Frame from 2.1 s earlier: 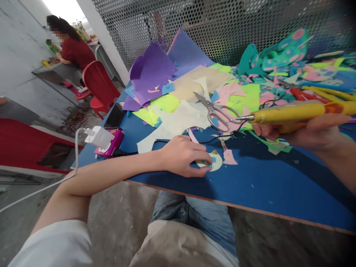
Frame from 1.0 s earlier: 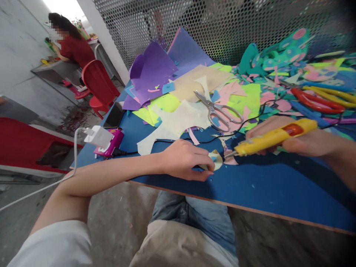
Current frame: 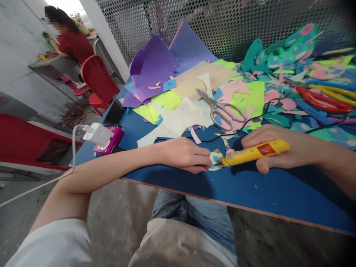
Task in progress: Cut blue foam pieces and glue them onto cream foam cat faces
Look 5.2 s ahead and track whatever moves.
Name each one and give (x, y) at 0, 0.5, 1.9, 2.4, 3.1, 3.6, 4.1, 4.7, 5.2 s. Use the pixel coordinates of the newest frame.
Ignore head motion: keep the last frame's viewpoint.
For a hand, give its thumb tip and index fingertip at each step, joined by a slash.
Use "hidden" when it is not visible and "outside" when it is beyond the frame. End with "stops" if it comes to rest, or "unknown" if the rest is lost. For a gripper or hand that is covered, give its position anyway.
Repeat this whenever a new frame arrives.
yellow hot glue gun: (255, 153) (254, 152) hidden hidden (321, 115) stops
cream foam cat face with blue pieces: (215, 159) (215, 160) (216, 161) (210, 159) stops
left hand: (207, 171)/(204, 167) (208, 169)/(204, 167) (213, 164)/(210, 163) (219, 149)/(209, 146) (213, 134)/(208, 134) (215, 138)/(210, 137) (216, 145)/(212, 143) (209, 168)/(214, 148) (206, 172)/(205, 153)

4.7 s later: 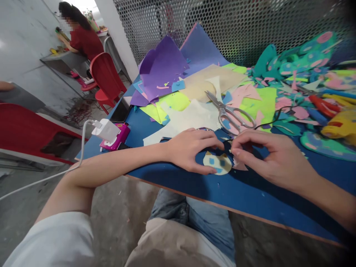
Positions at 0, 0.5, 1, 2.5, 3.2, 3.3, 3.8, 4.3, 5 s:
left hand: (216, 172)/(221, 153) (212, 175)/(211, 156) (212, 174)/(212, 157) (212, 173)/(215, 159) (212, 173)/(214, 158) (212, 174)/(214, 159) (213, 174)/(215, 159) (210, 172)/(214, 159) (222, 170)/(227, 162)
right hand: (231, 150)/(235, 155) (229, 167)/(235, 171) (225, 168)/(229, 171) (235, 176)/(219, 174) (236, 171)/(222, 171) (236, 172)/(223, 171) (236, 169)/(222, 169) (238, 170)/(233, 175) (227, 173)/(238, 163)

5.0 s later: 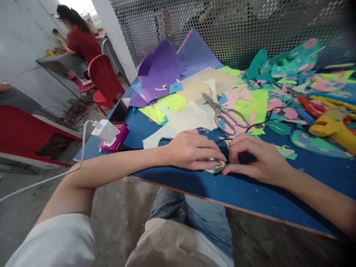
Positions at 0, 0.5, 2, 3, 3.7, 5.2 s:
left hand: (218, 167)/(222, 160) (218, 170)/(222, 162) (218, 162)/(217, 162) (216, 139)/(211, 140) (212, 141)/(210, 139) (208, 162)/(206, 161)
right hand: (223, 170)/(233, 160) (221, 168)/(231, 157) (218, 168)/(223, 151) (246, 133)/(249, 141) (227, 164)/(231, 165) (225, 159)/(220, 159)

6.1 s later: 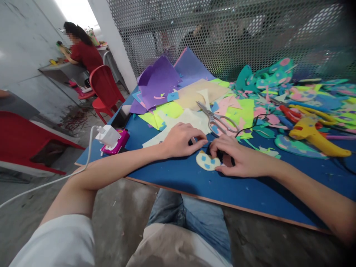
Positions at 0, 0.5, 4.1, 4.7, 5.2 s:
yellow hot glue gun: (310, 131) (310, 131) hidden (246, 160) (242, 159)
cream foam cat face with blue pieces: (208, 161) (208, 161) (196, 159) (197, 152) (192, 157)
left hand: (207, 143)/(204, 141) (201, 160)/(200, 151) (193, 151)/(195, 152) (198, 149)/(199, 153) (190, 153)/(204, 154)

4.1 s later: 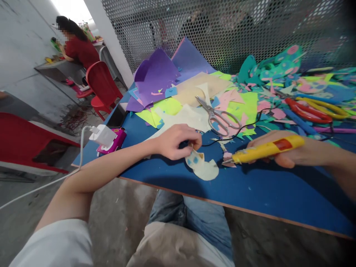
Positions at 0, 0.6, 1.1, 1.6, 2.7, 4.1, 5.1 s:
yellow hot glue gun: hidden (248, 159) (245, 158) (244, 158) (233, 159) (231, 158) (238, 155)
cream foam cat face with blue pieces: (195, 159) (197, 151) (191, 156) (169, 162) hidden hidden hidden
left hand: (192, 151)/(194, 151) (197, 148)/(198, 152) (189, 152)/(203, 154) (195, 163)/(191, 159) (189, 159)/(193, 162) stops

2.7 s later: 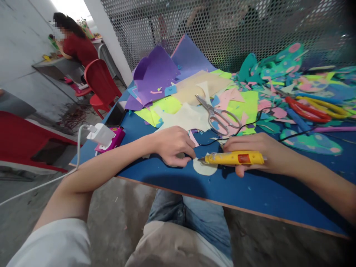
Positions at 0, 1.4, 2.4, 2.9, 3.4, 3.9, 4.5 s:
yellow hot glue gun: (233, 159) (231, 157) (238, 154) (242, 158) (239, 154) (249, 149) (248, 151)
right hand: (234, 177)/(229, 161) (233, 174)/(230, 164) (239, 169)/(233, 164) (239, 169)/(250, 164) (236, 167)/(236, 162) (245, 160)/(246, 158) (244, 160)/(250, 159)

